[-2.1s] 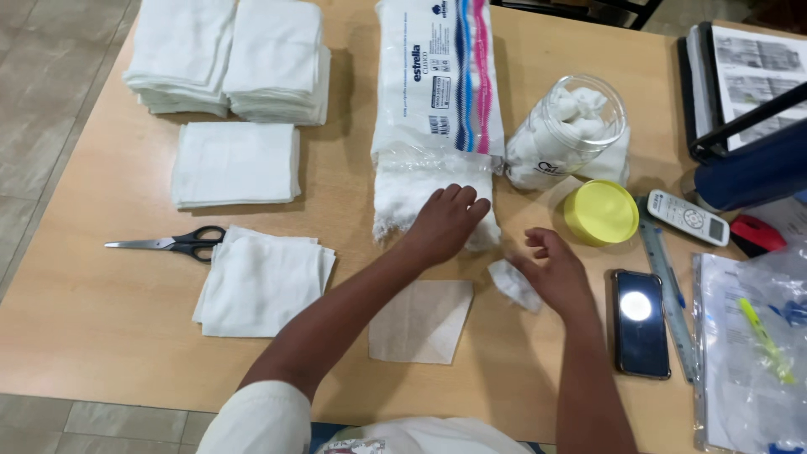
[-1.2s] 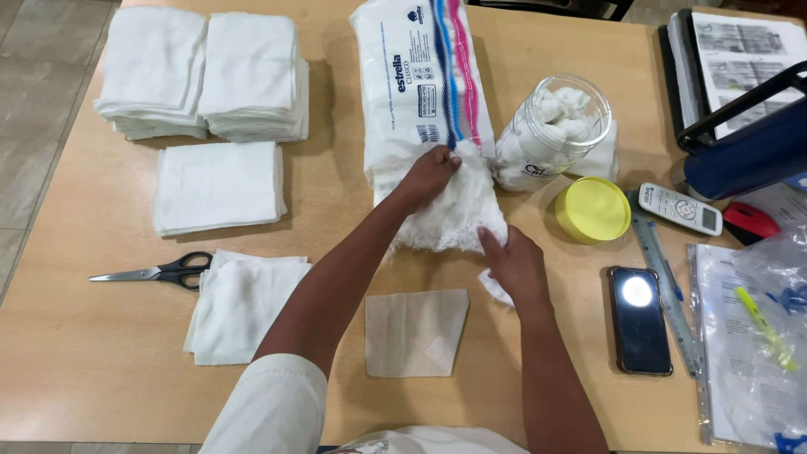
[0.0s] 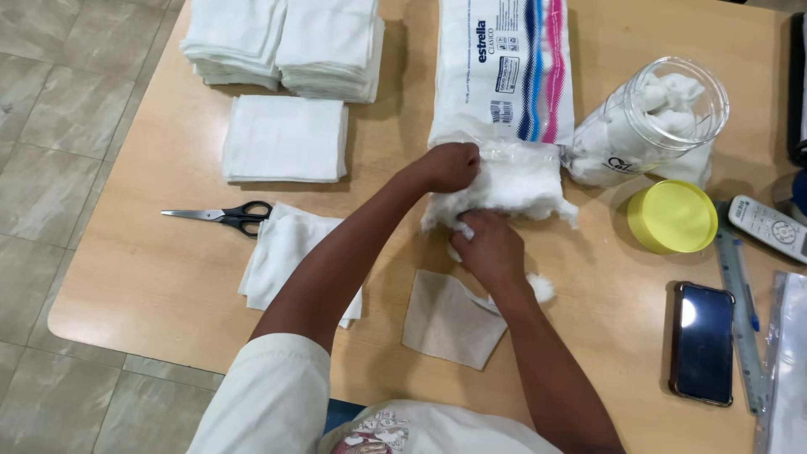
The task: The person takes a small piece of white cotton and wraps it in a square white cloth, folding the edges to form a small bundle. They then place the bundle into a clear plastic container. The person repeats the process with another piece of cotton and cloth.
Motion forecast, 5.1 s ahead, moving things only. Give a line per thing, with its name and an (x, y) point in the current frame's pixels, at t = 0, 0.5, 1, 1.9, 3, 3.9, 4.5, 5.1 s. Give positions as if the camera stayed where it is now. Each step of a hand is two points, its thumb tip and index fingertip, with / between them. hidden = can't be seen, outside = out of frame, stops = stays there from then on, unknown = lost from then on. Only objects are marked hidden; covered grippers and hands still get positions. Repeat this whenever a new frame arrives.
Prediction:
white cotton wad: (538, 289) (538, 289) (538, 289) hidden (527, 271) (529, 264) (538, 254) (493, 284)
white cotton tuft: (462, 227) (492, 237) (532, 250) (560, 289) (566, 267) hidden hidden hidden
left hand: (476, 168)/(472, 170) (482, 183)/(472, 179) (503, 224)/(502, 217) (521, 306)/(528, 284) (506, 234)/(529, 245) (545, 257)/(530, 268) (540, 292)/(510, 222) (491, 302)/(506, 269)
right hand: (454, 233)/(459, 220) (423, 228)/(436, 226) (524, 254)/(523, 241) (575, 282)/(581, 268) (566, 271)/(577, 256) (541, 277)/(542, 252) (540, 262)/(557, 250) (507, 294)/(527, 261)

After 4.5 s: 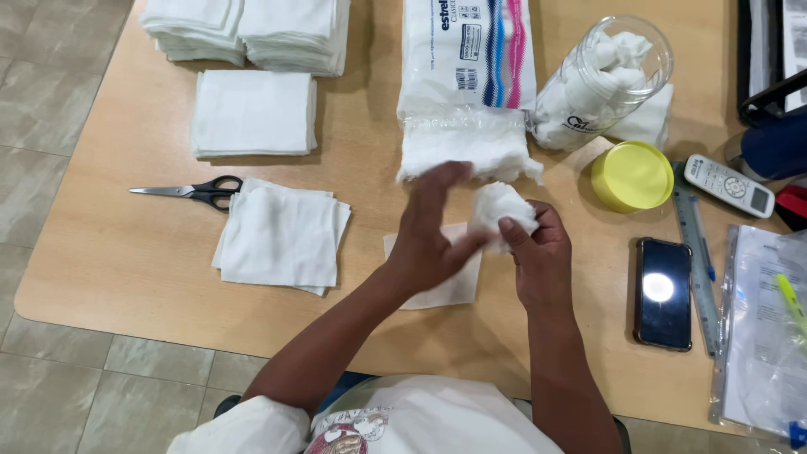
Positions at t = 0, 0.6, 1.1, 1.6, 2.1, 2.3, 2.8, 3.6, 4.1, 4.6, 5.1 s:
white cotton wad: (502, 212) (459, 242) (443, 276) (420, 261) stops
white cotton strip: hidden hidden hidden hidden hidden hidden hidden hidden hidden (479, 153) (549, 172)
white cotton wool sheet: (465, 148) (465, 148) (465, 148) (465, 148) (464, 138) (461, 139) (450, 137) (444, 135) (438, 141) (449, 143) (450, 145)
left hand: (495, 235)/(465, 170) (456, 256)/(468, 223) (450, 291)/(442, 262) (408, 244)/(388, 214) (407, 173)/(402, 171) (414, 165)/(401, 159) (404, 164)/(391, 145) (392, 161)/(389, 151) (389, 167)/(385, 159) (425, 180)/(424, 164) (423, 184)/(422, 163)
right hand: (502, 217)/(518, 205) (472, 249)/(490, 216) (449, 287)/(456, 240) (461, 234)/(464, 228) (421, 159)/(421, 152) (433, 152)/(427, 147) (415, 147)/(414, 149) (413, 134)/(404, 127) (480, 109)/(485, 112) (493, 146)/(502, 144) (591, 181)/(598, 173)

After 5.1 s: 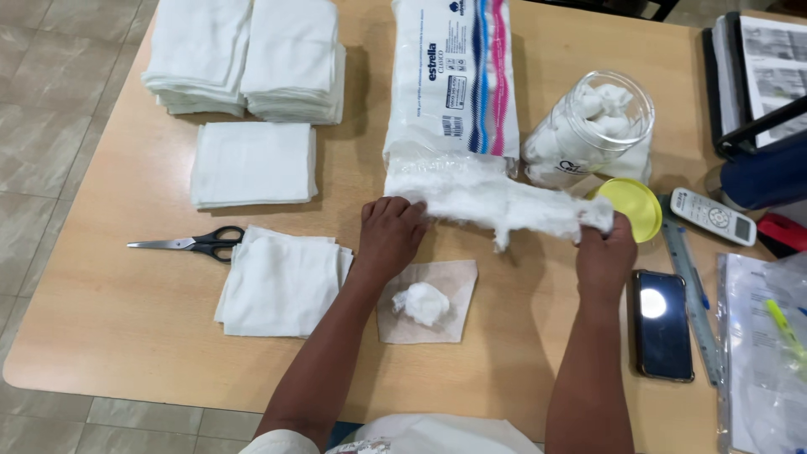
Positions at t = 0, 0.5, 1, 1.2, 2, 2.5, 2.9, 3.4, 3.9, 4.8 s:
white cotton wad: (422, 304) (422, 304) (422, 304) (422, 304) (422, 304) (422, 304) (422, 304) (422, 304) (394, 270) (401, 300)
white cotton strip: (545, 212) (550, 219) (536, 248) (536, 298) (463, 316) (456, 308) (527, 259) (538, 249) (544, 256) (412, 275)
left hand: (423, 227)/(421, 206) (478, 213)/(478, 197) (520, 227)/(520, 197) (518, 232)/(521, 197) (434, 307)/(426, 296) (435, 315)/(440, 311) (437, 238)/(440, 218) (433, 335)/(433, 274) (372, 263)/(386, 253) (376, 268)/(413, 268)
right hand: (586, 220)/(592, 213) (586, 223)/(603, 211) (542, 241)/(543, 245) (543, 291)/(541, 293) (487, 311)/(501, 291) (461, 306)/(472, 292) (530, 257)/(537, 247) (535, 249)/(551, 242) (543, 254)/(563, 259) (384, 363)/(398, 309)

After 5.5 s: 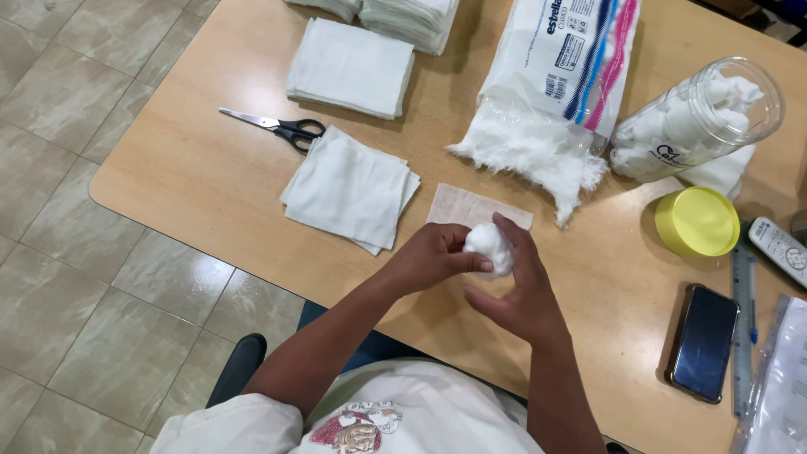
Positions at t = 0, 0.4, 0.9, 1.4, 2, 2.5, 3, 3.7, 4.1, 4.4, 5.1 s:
white cotton wad: (488, 248) (519, 291) (591, 260) (529, 264) (532, 271) (525, 251) (478, 224) (465, 226) hidden hidden hidden
thin square gauze cloth: (477, 217) (477, 217) (476, 222) (483, 207) (482, 218) (478, 233) (468, 246) (467, 240) (474, 241) (477, 229) (485, 230)
left hand: (486, 268)/(481, 256) (500, 292)/(501, 296) (497, 281)/(499, 254) (477, 219)/(479, 230) (476, 234)/(480, 230) (455, 218)/(459, 205) (455, 199)/(456, 195) (457, 205)/(460, 196) (483, 225)/(483, 223) (480, 231)/(481, 226) (488, 239)/(490, 236)
right hand: (466, 291)/(500, 218) (490, 298)/(506, 267) (570, 272)/(590, 241) (508, 257)/(521, 247) (519, 262)/(520, 258) (517, 274)/(533, 237) (474, 234)/(487, 216) (475, 229)/(473, 216) (479, 229)/(480, 227) (481, 255)/(506, 227) (445, 290)/(458, 271)

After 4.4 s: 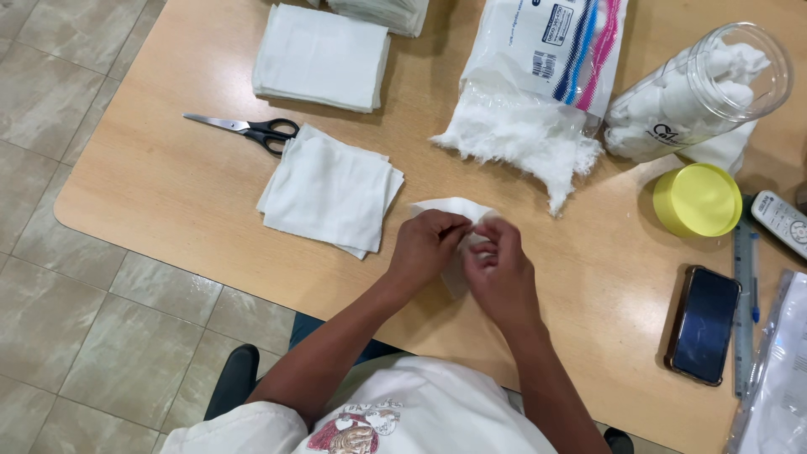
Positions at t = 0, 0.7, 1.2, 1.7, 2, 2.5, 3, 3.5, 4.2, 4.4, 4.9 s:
thin square gauze cloth: (459, 233) (468, 231) (469, 214) (479, 242) (482, 246) (473, 248) (483, 239) (485, 238) (481, 219) (483, 215) (469, 210)
left hand: (466, 228)/(467, 222) (475, 235)/(477, 232) (469, 227)/(473, 231) (476, 237)/(473, 235) (475, 227)/(469, 228) (482, 227)/(479, 225) (484, 225)/(472, 223) (488, 219)/(474, 234) (473, 221)/(467, 218) (475, 213)/(470, 209) (453, 182)/(450, 185)
right hand: (468, 253)/(493, 223) (433, 290)/(446, 269) (461, 247)/(461, 242) (484, 228)/(483, 226) (481, 216)/(479, 215) (495, 205)/(492, 206) (488, 207)/(485, 205) (495, 206)/(490, 203) (487, 222)/(500, 213) (487, 218)/(494, 215) (498, 219)/(499, 228)

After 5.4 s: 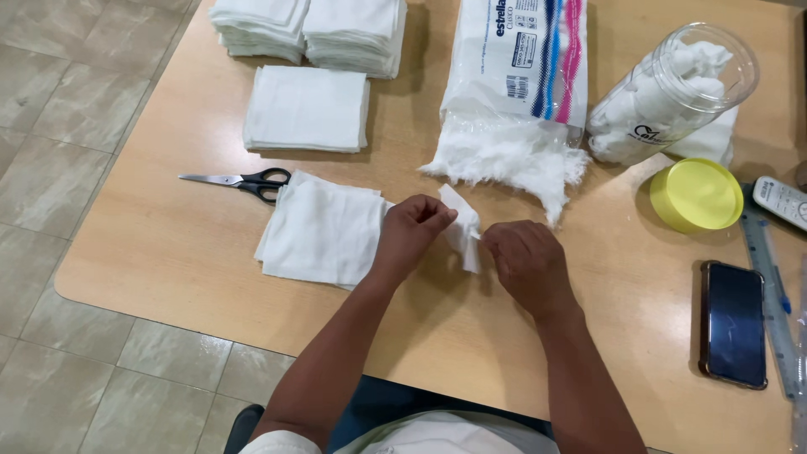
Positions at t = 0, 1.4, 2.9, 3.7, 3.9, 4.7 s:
white cotton wad: (463, 231) hidden hidden hidden hidden (480, 226)
thin square gauze cloth: (463, 230) (457, 261) (477, 220) (492, 219) (492, 221) (480, 226)
left hand: (451, 212)/(446, 217) (461, 228)/(462, 232) (467, 235)/(471, 239) (474, 225)/(472, 230) (483, 232)/(481, 235) (461, 217)/(455, 224)
right hand: (483, 238)/(489, 242) (464, 248)/(460, 253) (485, 243)/(492, 230) (479, 240)/(490, 240) (483, 235)/(489, 231) (502, 223)/(509, 228)

